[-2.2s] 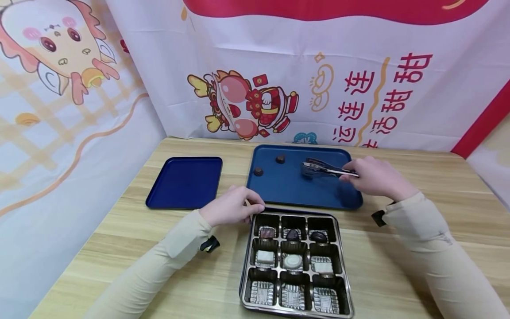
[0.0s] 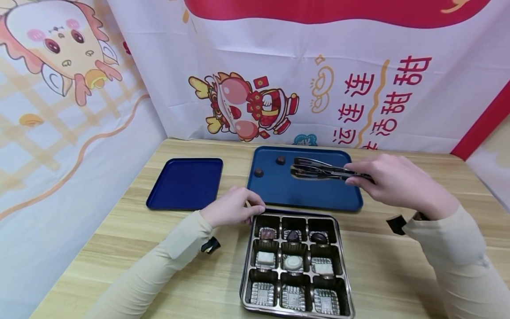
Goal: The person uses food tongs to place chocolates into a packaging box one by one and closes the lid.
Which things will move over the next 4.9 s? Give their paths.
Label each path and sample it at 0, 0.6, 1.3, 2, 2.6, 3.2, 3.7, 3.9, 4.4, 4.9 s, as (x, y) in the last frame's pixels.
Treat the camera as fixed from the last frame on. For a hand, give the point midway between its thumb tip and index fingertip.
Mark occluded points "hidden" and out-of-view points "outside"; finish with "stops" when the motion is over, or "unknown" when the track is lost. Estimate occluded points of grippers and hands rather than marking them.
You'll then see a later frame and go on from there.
metal food tongs: (337, 173) (328, 188) (319, 217) (312, 262) (305, 273) (304, 272) (305, 272) (306, 262) (331, 194) (335, 157)
brown leaf-shaped chocolate: (296, 168) (284, 186) (270, 219) (267, 271) (263, 287) (262, 286) (264, 293) stops
right hand: (341, 178) (334, 194) (326, 220) (319, 264) (314, 274) (311, 273) (313, 273) (314, 265) (334, 197) (335, 164)

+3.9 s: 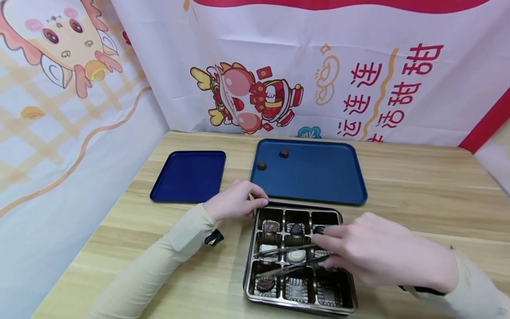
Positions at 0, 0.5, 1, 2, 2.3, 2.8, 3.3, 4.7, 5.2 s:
metal food tongs: (308, 256) (334, 188) (340, 151) (303, 153) (302, 154) (306, 157) (316, 158) (338, 168) (345, 179)
dark teardrop-shaped chocolate: (284, 153) (284, 153) (284, 153) (284, 153) (283, 152) (284, 155) (289, 155) (301, 161) (302, 174)
right hand: (315, 259) (337, 191) (339, 157) (308, 162) (306, 162) (310, 165) (320, 167) (343, 177) (351, 189)

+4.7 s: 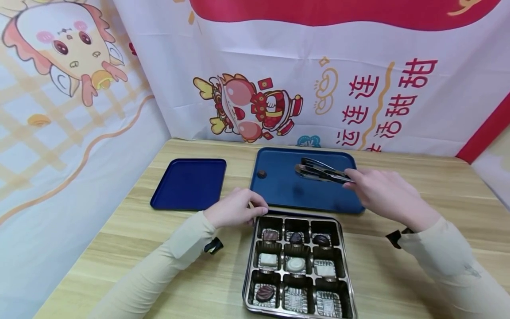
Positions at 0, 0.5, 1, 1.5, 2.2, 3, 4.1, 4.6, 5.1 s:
metal food tongs: (336, 175) (343, 187) (345, 216) (348, 251) (348, 277) (343, 278) (351, 201) (340, 190) (303, 168)
dark teardrop-shaped chocolate: (300, 168) (301, 182) (298, 213) (296, 251) (298, 281) (294, 296) stops
right hand: (341, 185) (349, 196) (352, 219) (356, 254) (354, 285) (344, 279) (352, 205) (340, 195) (307, 176)

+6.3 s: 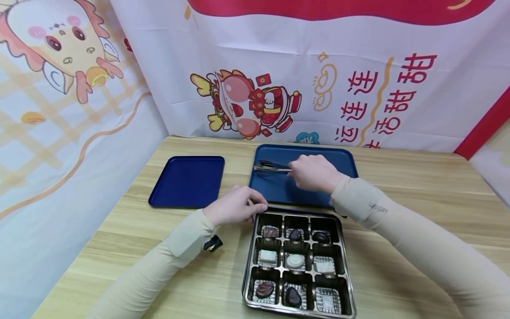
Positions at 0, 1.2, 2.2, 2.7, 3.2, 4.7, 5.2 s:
metal food tongs: (285, 169) (319, 173) (360, 209) (368, 238) (375, 269) (370, 250) (355, 190)
dark round chocolate: (261, 168) (288, 170) (312, 209) (317, 239) (322, 275) (328, 296) (328, 296)
right hand: (287, 176) (322, 176) (369, 213) (373, 241) (382, 272) (374, 251) (361, 194)

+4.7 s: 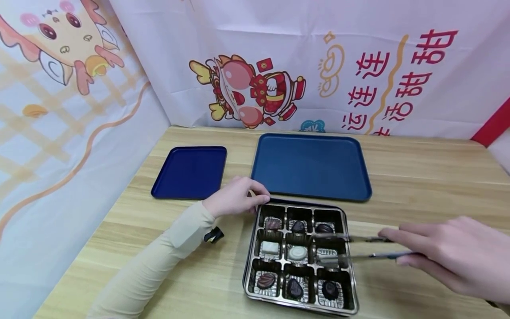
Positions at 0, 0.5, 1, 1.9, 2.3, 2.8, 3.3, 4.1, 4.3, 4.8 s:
metal food tongs: (375, 247) (360, 183) (378, 169) (379, 170) (377, 170) (378, 174) stops
left hand: (266, 199) (266, 199) (266, 199) (266, 200) (266, 200) (266, 200) (267, 201) (266, 200) (258, 191) (182, 153)
right hand: (379, 248) (367, 188) (383, 175) (382, 176) (381, 174) (382, 179) (384, 178) (380, 171) (373, 175) (363, 181)

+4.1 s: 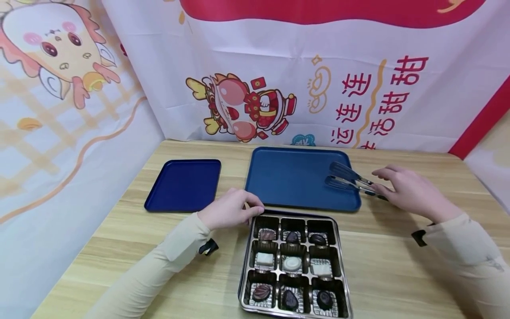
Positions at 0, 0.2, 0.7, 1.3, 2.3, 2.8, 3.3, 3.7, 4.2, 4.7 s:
dark blue square box lid: (183, 185) (183, 185) (183, 185) (183, 185) (185, 183) (188, 175) (197, 158) (214, 155) (235, 152) (251, 158)
left hand: (261, 209) (253, 201) (178, 164) (155, 172) (150, 180) (153, 172) (161, 156) (178, 150) (196, 148) (211, 152)
right hand: (367, 181) (361, 184) (351, 190) (336, 197) (338, 193) (342, 189) (343, 187) (343, 180) (340, 174) (334, 172)

